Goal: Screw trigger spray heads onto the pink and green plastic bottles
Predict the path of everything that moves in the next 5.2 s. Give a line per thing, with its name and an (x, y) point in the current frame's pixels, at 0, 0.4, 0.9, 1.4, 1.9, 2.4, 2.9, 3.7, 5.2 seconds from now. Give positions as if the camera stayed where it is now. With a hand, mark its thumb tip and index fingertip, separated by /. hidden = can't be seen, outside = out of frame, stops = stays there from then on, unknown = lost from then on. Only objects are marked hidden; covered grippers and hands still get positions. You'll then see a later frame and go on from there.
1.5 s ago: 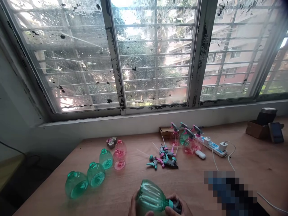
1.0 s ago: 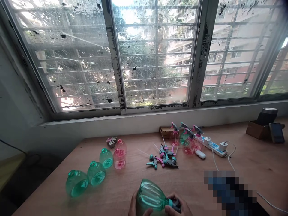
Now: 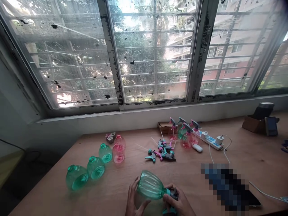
green plastic bottle: (151, 185) (152, 188) (156, 201) (151, 204) (153, 194) (187, 150) stops
gray and teal trigger spray head: (171, 197) (174, 200) outside (179, 213) (181, 193) (197, 141) (192, 139) stops
green plastic bottle: (96, 168) (96, 168) (96, 168) (96, 168) (96, 168) (96, 168) (96, 168) (100, 172) (139, 181)
gray and teal trigger spray head: (151, 156) (151, 156) (151, 156) (151, 156) (151, 156) (151, 156) (151, 156) (151, 156) (175, 180)
left hand: (146, 197)/(140, 182) (149, 199)/(142, 184) (149, 215)/(143, 194) (144, 189)/(145, 182) (140, 191)/(143, 180) (145, 197)/(145, 187) (141, 203)/(140, 190) (107, 165)/(96, 160) (127, 179)/(125, 176)
right hand: (164, 194)/(166, 193) (167, 193)/(166, 196) (170, 197)/outside (168, 209)/(169, 211) (178, 195)/(176, 194) (194, 140)/(195, 138) (187, 139)/(197, 131) (169, 191)/(168, 179) (174, 180)/(173, 175)

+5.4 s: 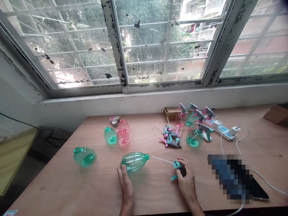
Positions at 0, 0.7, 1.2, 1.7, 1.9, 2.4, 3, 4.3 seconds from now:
green plastic bottle: (134, 162) (147, 166) (147, 164) (148, 163) (151, 162) (148, 168) (149, 170) (150, 169)
gray and teal trigger spray head: (180, 170) (171, 174) (168, 174) (170, 175) (171, 174) (169, 178) (172, 181) (171, 182)
left hand: (123, 166)/(125, 161) (136, 166)/(137, 157) (145, 167)/(139, 156) (146, 168)/(142, 158) (148, 170)/(143, 157) (147, 176)/(139, 163) (149, 179)/(140, 164) (147, 179)/(139, 164)
right hand: (178, 167)/(176, 163) (166, 174)/(164, 167) (163, 172)/(163, 166) (162, 172)/(163, 169) (164, 170)/(165, 168) (162, 176)/(163, 173) (164, 178)/(164, 175) (164, 179)/(164, 177)

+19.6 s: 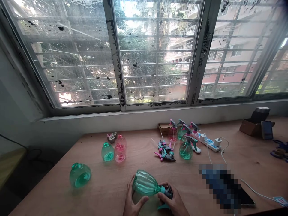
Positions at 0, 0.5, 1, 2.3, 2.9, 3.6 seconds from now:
left hand: (145, 194)/(135, 176) (144, 194)/(136, 176) (144, 193)/(136, 177) (145, 193)/(137, 178) (143, 192)/(136, 178) (141, 189)/(136, 177)

